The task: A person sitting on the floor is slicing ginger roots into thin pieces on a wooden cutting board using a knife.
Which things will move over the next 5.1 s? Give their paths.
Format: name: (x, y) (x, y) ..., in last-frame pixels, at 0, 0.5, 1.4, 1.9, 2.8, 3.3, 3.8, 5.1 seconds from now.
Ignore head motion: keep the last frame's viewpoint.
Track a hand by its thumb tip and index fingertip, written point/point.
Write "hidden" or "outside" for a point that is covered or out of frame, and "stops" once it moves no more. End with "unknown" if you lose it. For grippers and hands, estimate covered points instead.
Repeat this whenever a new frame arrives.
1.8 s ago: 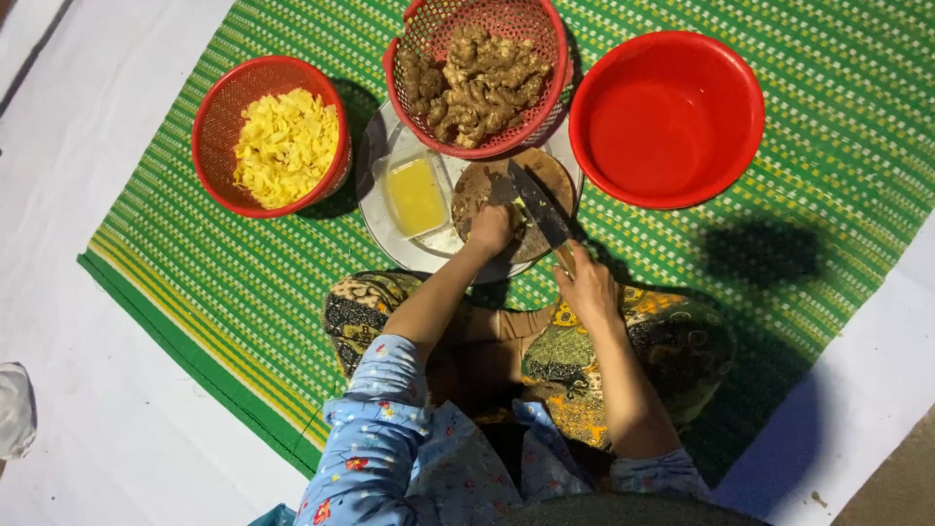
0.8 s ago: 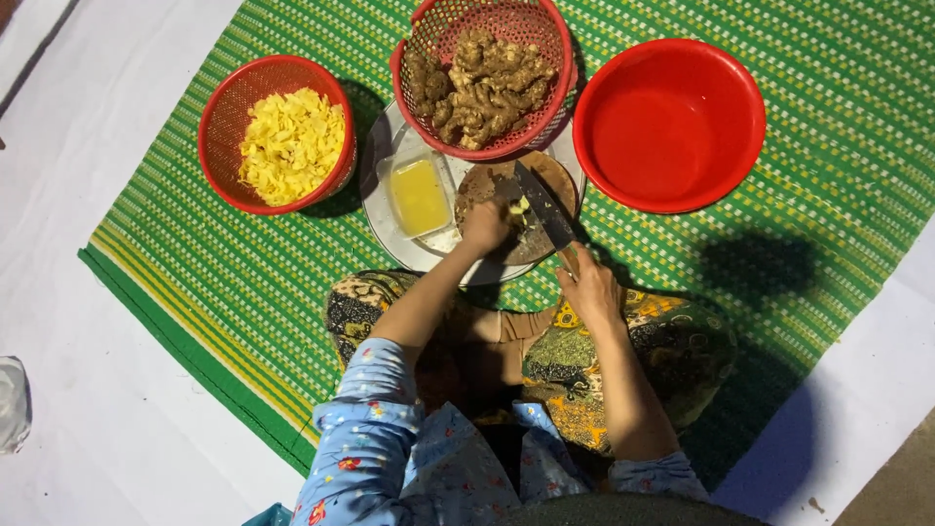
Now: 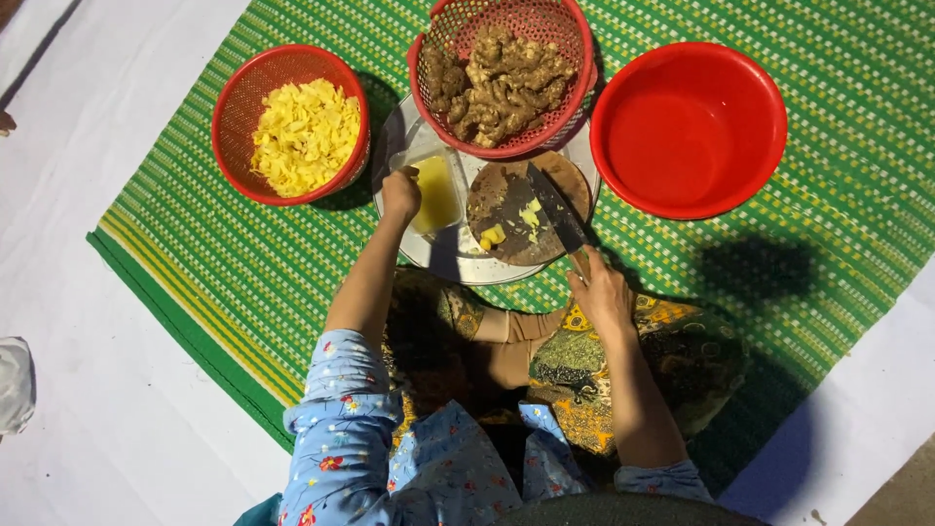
bunch of thin ginger slices: (532, 210) (532, 210) (533, 211) (485, 189) (416, 184) hidden hidden hidden
left hand: (416, 181)/(418, 173) (460, 191)/(461, 181) (530, 215)/(525, 210) (476, 188)/(477, 189) (423, 187)/(418, 188) (476, 201)/(471, 195) (529, 221)/(518, 217) (532, 224)/(519, 219)

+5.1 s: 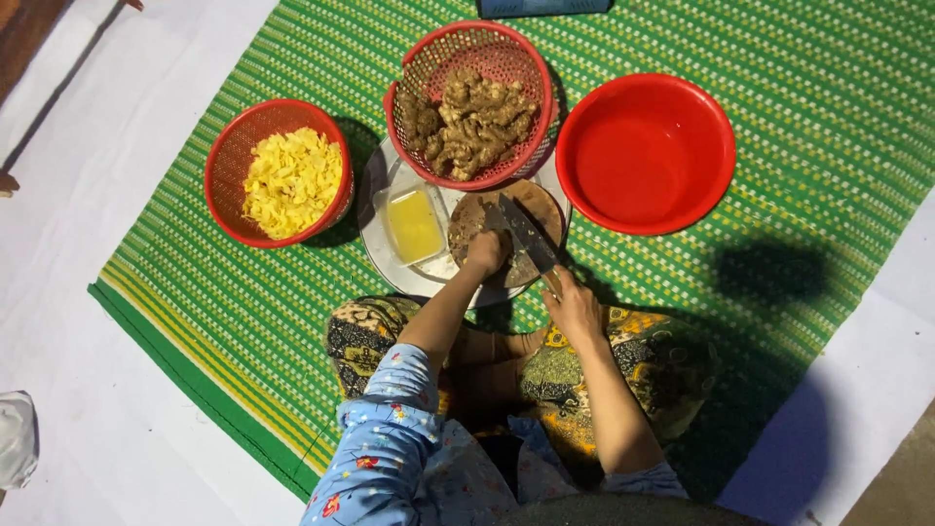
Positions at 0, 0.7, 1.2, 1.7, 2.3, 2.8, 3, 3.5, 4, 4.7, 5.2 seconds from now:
kitchen knife: (533, 245) (532, 249) (529, 244) (530, 245) (529, 242) (529, 243) (528, 243) (525, 243) (527, 252) (513, 260) (502, 279)
peeled ginger chunk: (467, 265) (467, 265) (467, 265) (467, 265) (467, 265) (467, 265) (467, 265) (467, 265) (467, 265) (462, 280) (458, 290)
left hand: (508, 248)/(496, 244) (510, 250)/(500, 251) (439, 225)/(436, 219) (404, 221)/(407, 215) (506, 264)/(504, 265) (500, 262)/(493, 261) (460, 235)/(455, 234) (401, 224)/(406, 220) (434, 249)/(428, 235) (476, 286)/(462, 261) (466, 289)/(457, 276)
right hand: (543, 293)/(555, 269) (541, 296)/(551, 273) (539, 296)/(549, 273) (542, 295)/(554, 273) (543, 293)/(553, 271) (541, 292)/(553, 267) (538, 294)/(549, 270) (540, 293)/(550, 270) (537, 297)/(547, 273) (532, 304)/(537, 281) (527, 323)/(529, 299)

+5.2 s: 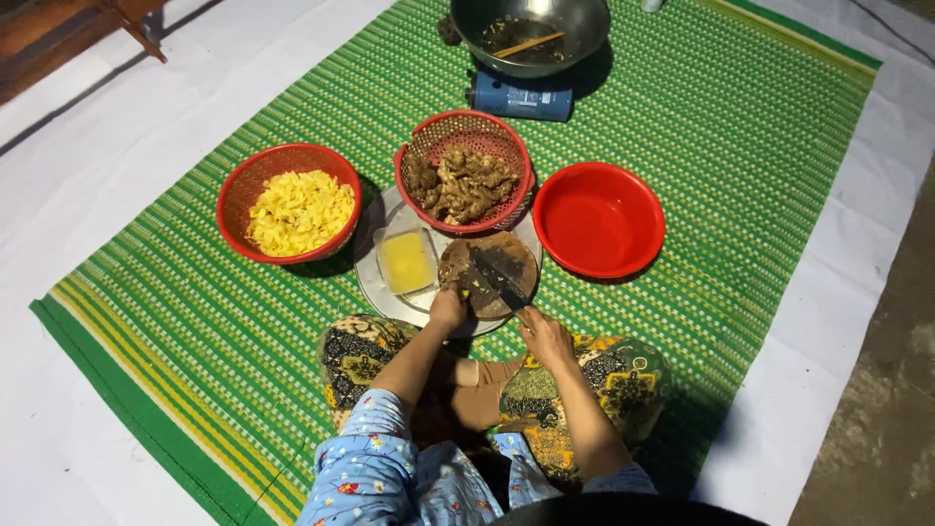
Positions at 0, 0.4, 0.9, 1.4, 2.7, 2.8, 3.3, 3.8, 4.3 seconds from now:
peeled ginger chunk: (465, 294) (461, 301) (462, 305) (463, 301) (489, 271) (488, 272) (493, 269) stops
left hand: (464, 302)/(455, 291) (466, 303)/(458, 291) (466, 304)/(458, 290) (465, 301)/(457, 287) (491, 294)/(473, 278) (487, 294)/(473, 283) (480, 296)/(474, 272) (484, 303)/(473, 300) (479, 295)/(471, 296)
right hand: (523, 328)/(526, 309) (511, 337)/(518, 320) (515, 346)/(523, 330) (510, 348)/(516, 330) (514, 331)/(522, 319) (515, 327)/(522, 317) (520, 327)/(525, 319) (510, 329)/(516, 316) (506, 344)/(512, 340)

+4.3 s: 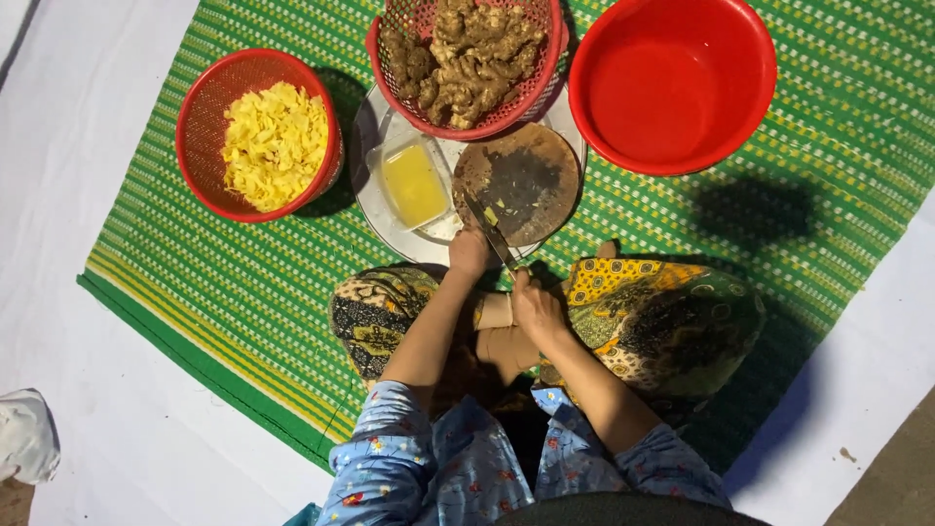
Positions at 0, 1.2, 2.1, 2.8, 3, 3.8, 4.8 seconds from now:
kitchen knife: (494, 238) (489, 227) (524, 249) (507, 254) (506, 254) (498, 250) (497, 241)
left hand: (479, 239)/(471, 241) (489, 246)/(481, 238) (495, 239)/(482, 216) (499, 244)/(489, 221) (495, 245)/(485, 223) (502, 248)/(492, 236) (494, 248)/(485, 232)
right hand: (514, 300)/(522, 290) (515, 284)/(513, 270) (531, 310)/(537, 308) (523, 310)/(529, 302) (521, 310)/(528, 303) (518, 312)/(527, 298) (517, 303)/(521, 301)

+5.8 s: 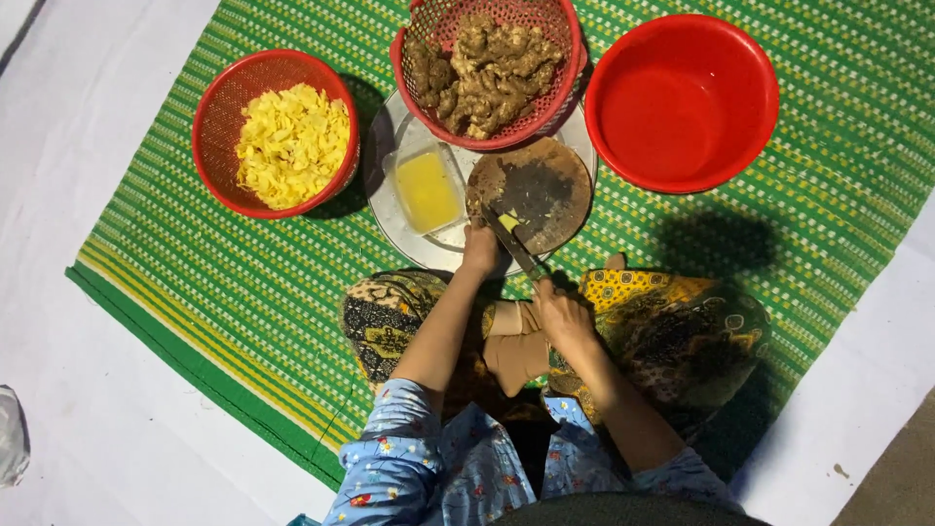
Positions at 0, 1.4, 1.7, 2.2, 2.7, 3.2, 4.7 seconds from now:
kitchen knife: (513, 245) (510, 232) (506, 223) (505, 222) (506, 223) (507, 221) (524, 235)
left hand: (490, 247)/(489, 240) (494, 246)/(495, 240) (494, 244)/(497, 233) (495, 245)/(495, 238) (494, 246)/(492, 241) (495, 246)/(493, 237) (484, 236)/(485, 219)
right hand: (539, 300)/(547, 296) (542, 291)/(541, 286) (539, 275)/(535, 272) (538, 274)/(535, 269) (539, 274)/(533, 264) (544, 277)/(538, 266) (540, 288)/(545, 286)

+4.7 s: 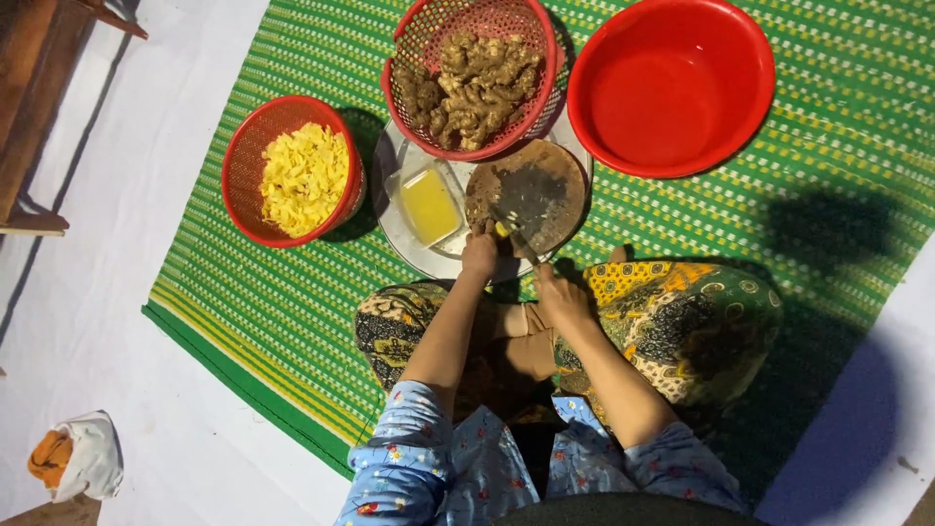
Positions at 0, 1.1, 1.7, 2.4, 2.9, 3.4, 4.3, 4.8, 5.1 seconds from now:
left hand: (490, 242)/(490, 226) (491, 241)/(489, 246) (492, 243)/(489, 246) (491, 243)/(490, 245) (490, 244)/(489, 245) (491, 243)/(492, 244) (486, 242)/(488, 219) (503, 226)/(500, 219) (505, 216)/(499, 200)
right hand: (537, 287)/(544, 285) (547, 288)/(542, 282) (544, 291)/(540, 278) (541, 293)/(538, 272) (540, 301)/(542, 276) (536, 306)/(546, 278) (540, 298)/(545, 287) (534, 287)/(541, 278) (530, 285)/(534, 285)

